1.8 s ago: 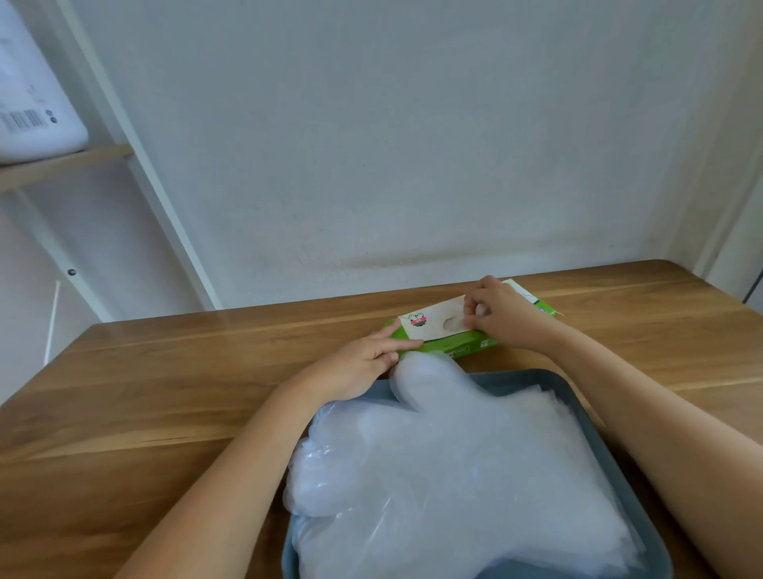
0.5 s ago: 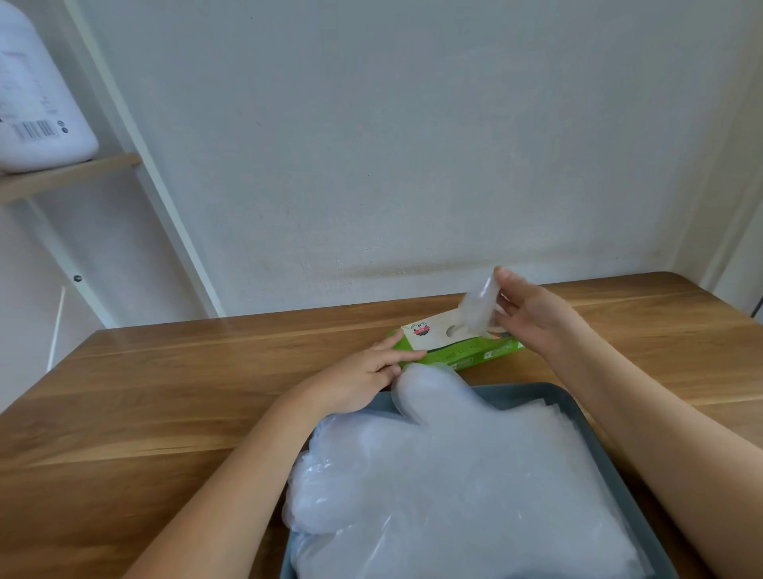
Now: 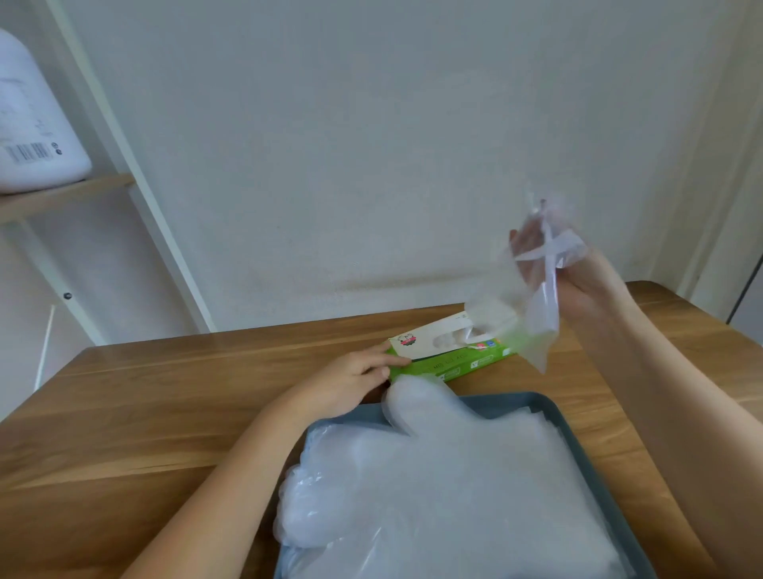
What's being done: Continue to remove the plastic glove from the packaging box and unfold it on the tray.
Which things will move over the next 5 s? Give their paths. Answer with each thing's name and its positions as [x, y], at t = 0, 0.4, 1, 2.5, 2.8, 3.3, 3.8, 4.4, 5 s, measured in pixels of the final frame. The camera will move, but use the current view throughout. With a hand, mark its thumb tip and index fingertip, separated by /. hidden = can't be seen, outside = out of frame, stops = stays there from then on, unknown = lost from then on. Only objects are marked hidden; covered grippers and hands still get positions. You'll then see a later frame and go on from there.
green and white glove box: [453, 344] [443, 378] stops
clear plastic glove: [531, 281] [491, 313] [411, 378] [435, 429] [373, 415] [396, 479] [422, 496] [441, 509] [441, 506]
left hand: [391, 369]/[416, 356] [478, 357]/[441, 304] [372, 339]/[405, 335] [418, 386]/[407, 408] [334, 398]/[318, 408] [362, 436]/[345, 437] [346, 411]/[336, 385] [461, 558]/[449, 468] [452, 555]/[407, 485]

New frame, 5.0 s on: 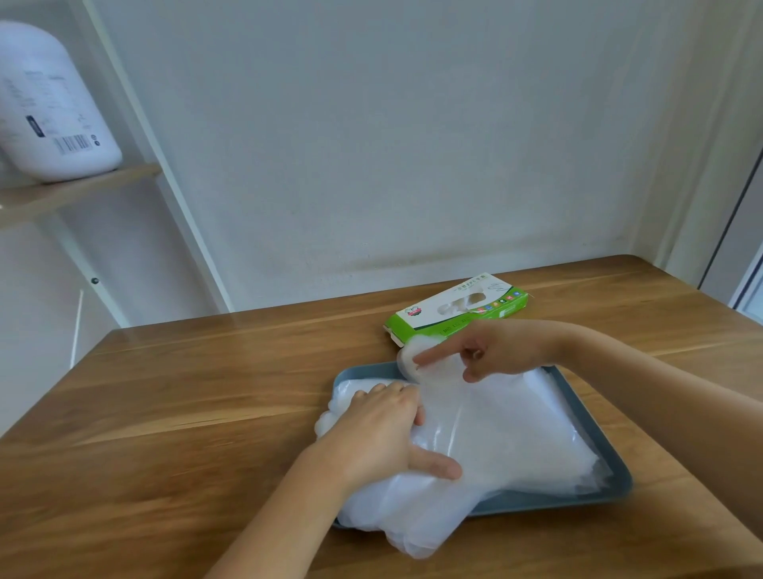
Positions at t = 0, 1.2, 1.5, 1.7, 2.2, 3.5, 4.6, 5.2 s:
clear plastic glove: [453, 436] [458, 430] [459, 429] [458, 429] [458, 427] [459, 428] [434, 431] [436, 431]
left hand: [465, 468]/[424, 421] [465, 467]/[421, 422] [466, 468]/[423, 424] [465, 468]/[420, 422] [465, 465]/[423, 421] [463, 469]/[422, 422] [395, 508]/[336, 504] [408, 478]/[374, 512]
right hand: [461, 372]/[411, 356] [450, 392]/[451, 388] [445, 385]/[448, 382] [463, 394]/[481, 372] [463, 400]/[452, 380] [426, 352]/[450, 367] [473, 457]/[448, 405] [483, 493]/[451, 405]

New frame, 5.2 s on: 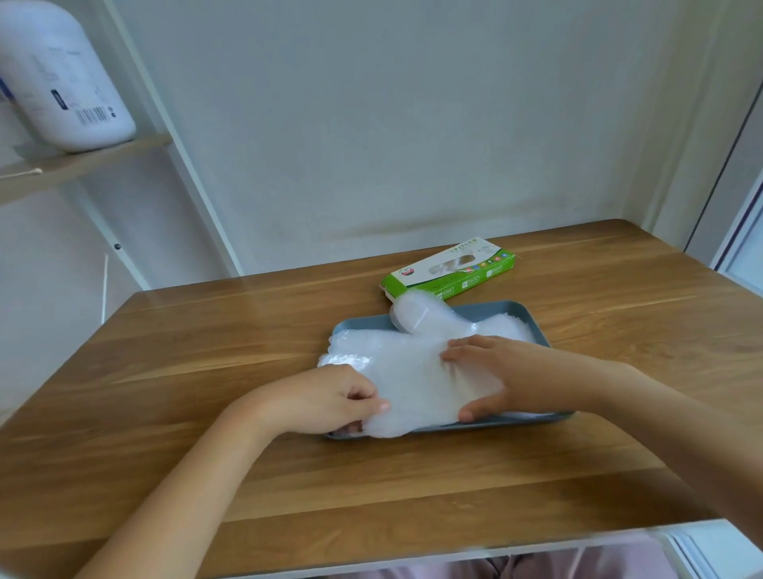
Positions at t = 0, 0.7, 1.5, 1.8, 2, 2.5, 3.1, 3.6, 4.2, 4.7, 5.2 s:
green and white glove box: [448, 270] [435, 275] [445, 275] [440, 277] [441, 280] [448, 276] [458, 278] [458, 278] [470, 275] [457, 274] [457, 274]
clear plastic glove: hidden hidden hidden [470, 232] [458, 234] [470, 242] [478, 236] [486, 240] [488, 234] [515, 212] [475, 254]
clear plastic glove: hidden hidden hidden hidden hidden hidden hidden hidden hidden [451, 242] [530, 270]
left hand: [391, 402]/[361, 426] [402, 280]/[408, 272] [410, 297]/[416, 274] [410, 296]/[416, 274] [410, 296]/[416, 274] [411, 297]/[416, 275] [474, 245]/[462, 223] [461, 244]/[461, 251] [464, 276]/[461, 281] [439, 231]/[436, 221] [439, 173]/[461, 192]
right hand: [454, 414]/[433, 347] [457, 258]/[452, 264] [444, 266]/[445, 269] [488, 234]/[474, 243] [452, 240]/[467, 242] [480, 219]/[478, 221] [474, 229]/[470, 219] [515, 213]/[504, 209] [512, 216]/[501, 217] [505, 165]/[489, 181] [445, 193]/[452, 225]

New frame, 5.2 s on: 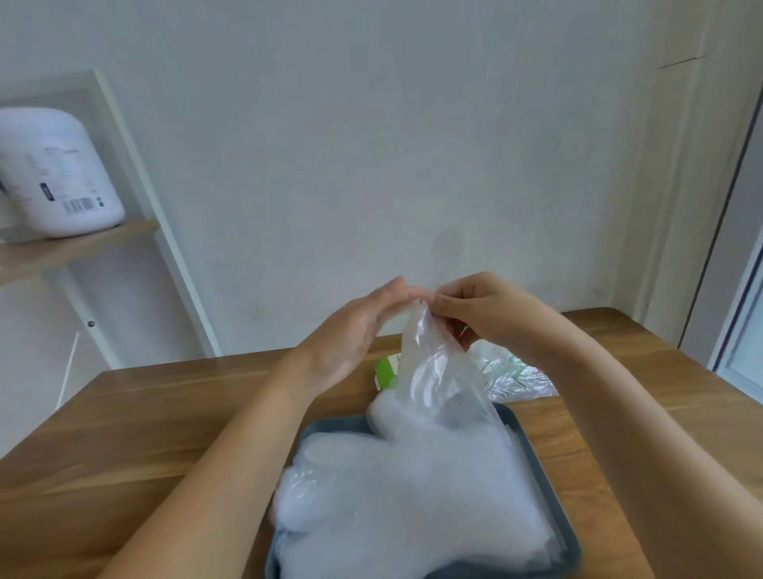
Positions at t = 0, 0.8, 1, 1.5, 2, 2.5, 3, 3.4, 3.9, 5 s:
clear plastic glove: [447, 376] [396, 379] [402, 418] [358, 436] [394, 497] [426, 510] [424, 502] [424, 502] [410, 508] [410, 508]
clear plastic glove: [513, 372] [513, 372] [513, 372] [513, 372] [513, 372] [513, 372] [513, 372] [504, 379] [486, 356] [392, 376]
left hand: [411, 281]/[437, 297] [326, 359]/[328, 355] [368, 333]/[316, 275] [324, 369]/[323, 407] [361, 447]/[352, 461] [452, 474]/[462, 461] [459, 519]/[434, 423] [444, 548]/[419, 425] [435, 432]/[408, 398] [318, 362]/[289, 372]
right hand: [420, 297]/[428, 331] [419, 335]/[415, 354] [369, 335]/[377, 347] [401, 303]/[393, 343] [457, 412]/[467, 446] [466, 428]/[483, 453] [451, 512]/[429, 450] [507, 385]/[525, 353] [512, 315]/[510, 321] [423, 283]/[410, 274]

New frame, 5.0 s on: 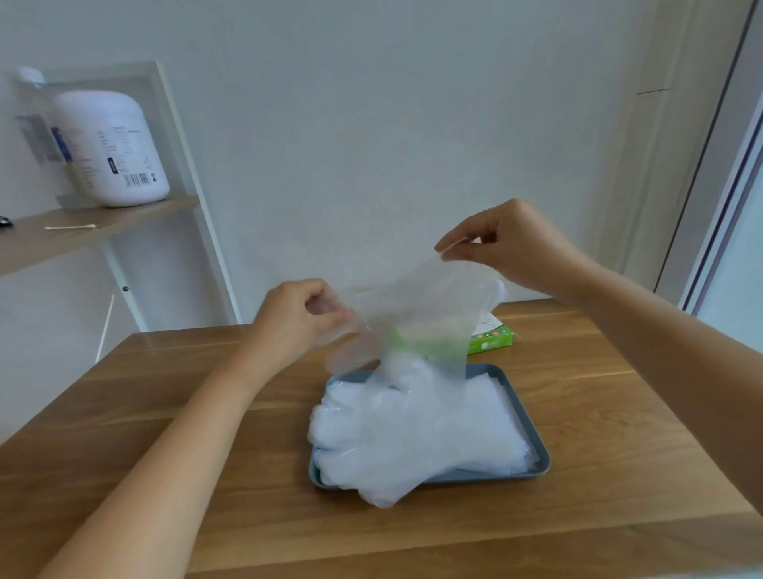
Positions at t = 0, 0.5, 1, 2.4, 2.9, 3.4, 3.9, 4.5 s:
clear plastic glove: [417, 322] [397, 367] [424, 425] [421, 434] stops
left hand: [356, 313]/[336, 318] [359, 398]/[341, 411] [410, 442]/[373, 449] [379, 428]/[373, 381] [402, 340]/[404, 324] [415, 351]/[412, 322] [415, 351]/[412, 322] [410, 347]/[410, 325]
right hand: [445, 252]/[436, 246] [482, 366]/[468, 365] [489, 422]/[479, 423] [481, 429]/[464, 389] [440, 330]/[441, 333] [440, 340]/[449, 344] [482, 290]/[477, 295] [464, 292]/[465, 294]

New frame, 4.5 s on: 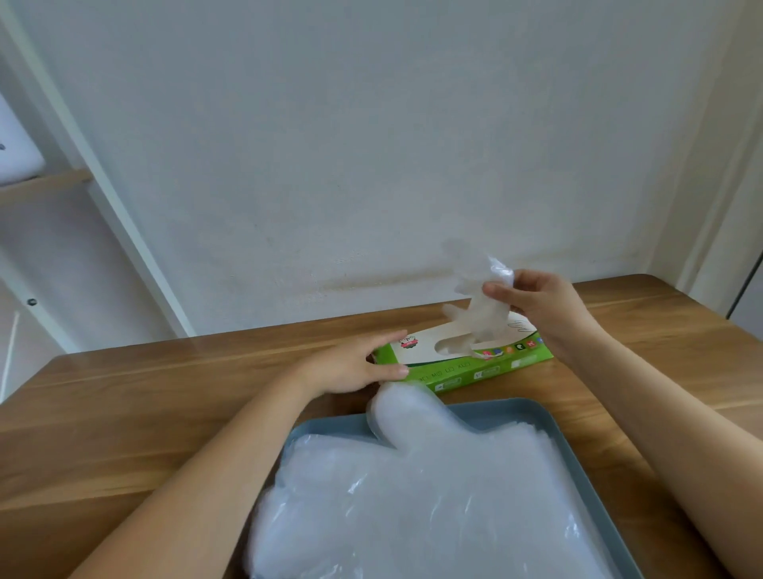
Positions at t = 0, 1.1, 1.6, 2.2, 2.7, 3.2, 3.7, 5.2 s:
clear plastic glove: [483, 298] [460, 296] [460, 309] [467, 313] [504, 266] [513, 296] [417, 399] [436, 536]
clear plastic glove: hidden [413, 278] [409, 307] [410, 321] [422, 323] hidden hidden [449, 329]
left hand: [410, 369]/[410, 332] [449, 290]/[443, 298] [425, 320]/[430, 327] [434, 332]/[439, 326] [429, 338]/[446, 340] [443, 315]/[406, 291] [362, 332]/[376, 354] [489, 527]/[503, 507]
right hand: [485, 286]/[486, 288] [474, 305]/[481, 296] [490, 286]/[485, 284] [478, 293]/[474, 286] [538, 255]/[530, 252] [502, 240]/[492, 256] [460, 372]/[408, 350] [481, 442]/[534, 472]

